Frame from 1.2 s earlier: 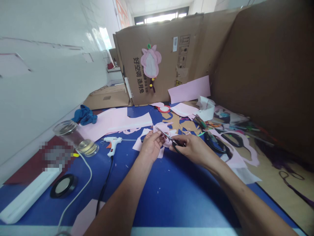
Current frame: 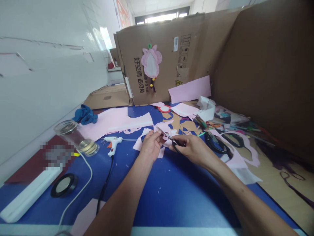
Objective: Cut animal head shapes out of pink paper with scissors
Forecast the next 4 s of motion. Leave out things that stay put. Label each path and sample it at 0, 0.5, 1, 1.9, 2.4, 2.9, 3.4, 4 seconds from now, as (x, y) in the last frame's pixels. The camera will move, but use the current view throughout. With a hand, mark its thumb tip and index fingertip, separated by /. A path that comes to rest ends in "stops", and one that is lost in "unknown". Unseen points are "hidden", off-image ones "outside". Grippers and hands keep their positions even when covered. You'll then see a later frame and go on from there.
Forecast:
right hand: (173, 146)/(168, 142) (172, 147)/(169, 143) (169, 147)/(168, 141) (165, 147)/(166, 142) stops

